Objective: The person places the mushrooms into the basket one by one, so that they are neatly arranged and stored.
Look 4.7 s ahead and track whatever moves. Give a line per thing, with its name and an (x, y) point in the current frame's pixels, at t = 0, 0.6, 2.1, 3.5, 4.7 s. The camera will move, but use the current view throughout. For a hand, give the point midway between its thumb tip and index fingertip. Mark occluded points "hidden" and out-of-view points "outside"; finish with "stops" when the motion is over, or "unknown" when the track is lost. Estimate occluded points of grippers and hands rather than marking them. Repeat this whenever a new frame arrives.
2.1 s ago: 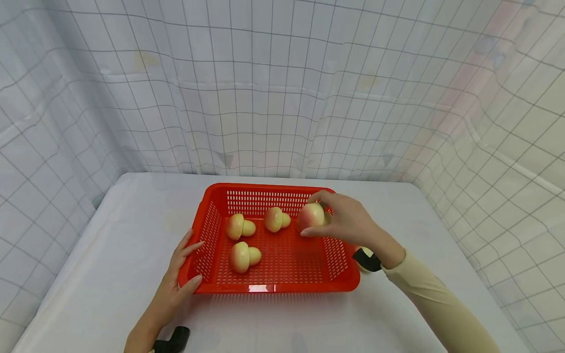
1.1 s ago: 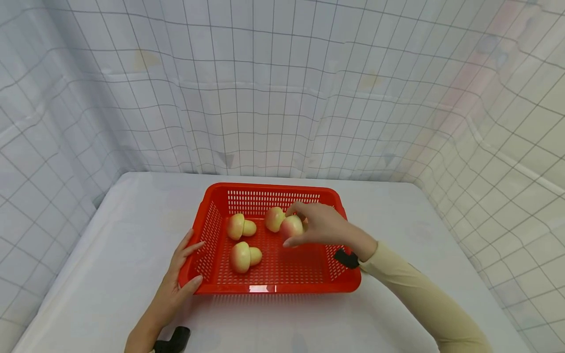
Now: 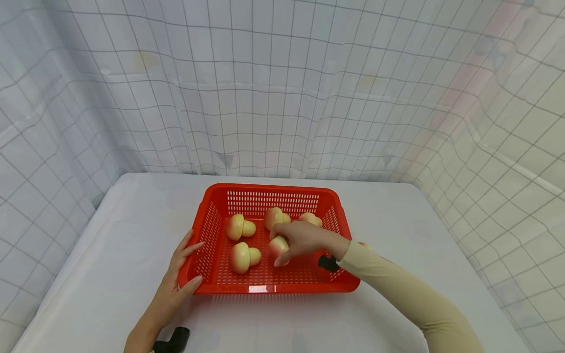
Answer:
right hand: (266, 253) (265, 258) (267, 257) (286, 243) (357, 235)

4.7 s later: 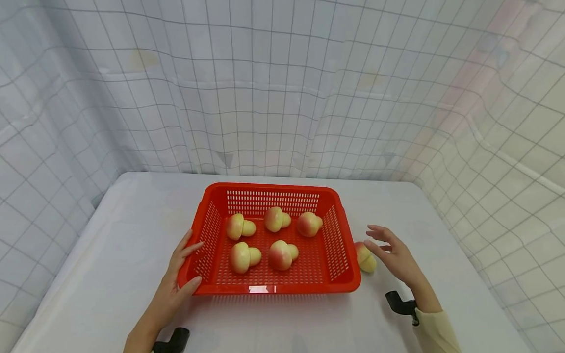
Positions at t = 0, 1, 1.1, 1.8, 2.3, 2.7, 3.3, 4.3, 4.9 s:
yellow and red toy mushroom: (365, 257) (365, 256) (365, 256) (365, 256) (366, 256) (366, 256) (366, 254) (369, 249) (370, 246)
right hand: (357, 235) (352, 247) (351, 248) (352, 249) (352, 249) (353, 248) (353, 248) (358, 244) (360, 240)

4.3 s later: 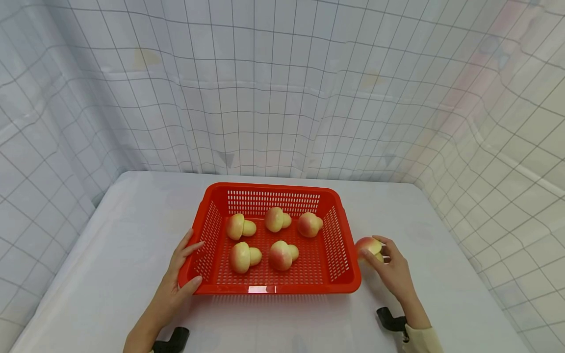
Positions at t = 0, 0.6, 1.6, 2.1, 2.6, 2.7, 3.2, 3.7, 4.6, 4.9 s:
yellow and red toy mushroom: (369, 250) (370, 247) (369, 244) (362, 243) (352, 240) (350, 239) (339, 237) (329, 237) (318, 240) (317, 242)
right hand: (359, 245) (360, 240) (359, 238) (350, 239) (339, 237) (335, 236) (324, 236) (314, 236) (305, 241) (303, 243)

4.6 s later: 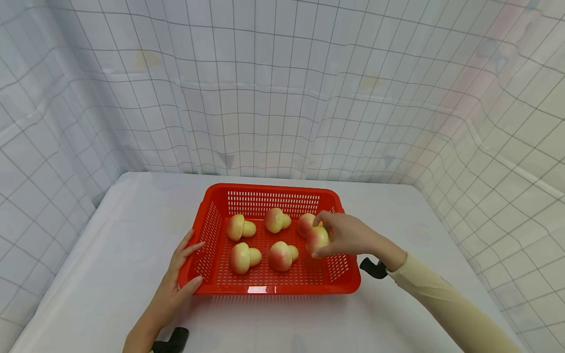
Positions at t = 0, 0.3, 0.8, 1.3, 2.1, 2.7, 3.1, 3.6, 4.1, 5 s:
yellow and red toy mushroom: (318, 240) (316, 242) (312, 247) (309, 249) (308, 255) stops
right hand: (305, 242) (303, 244) (300, 250) (298, 253) (295, 257) (295, 258) (295, 258) (294, 259) (295, 259) (297, 254)

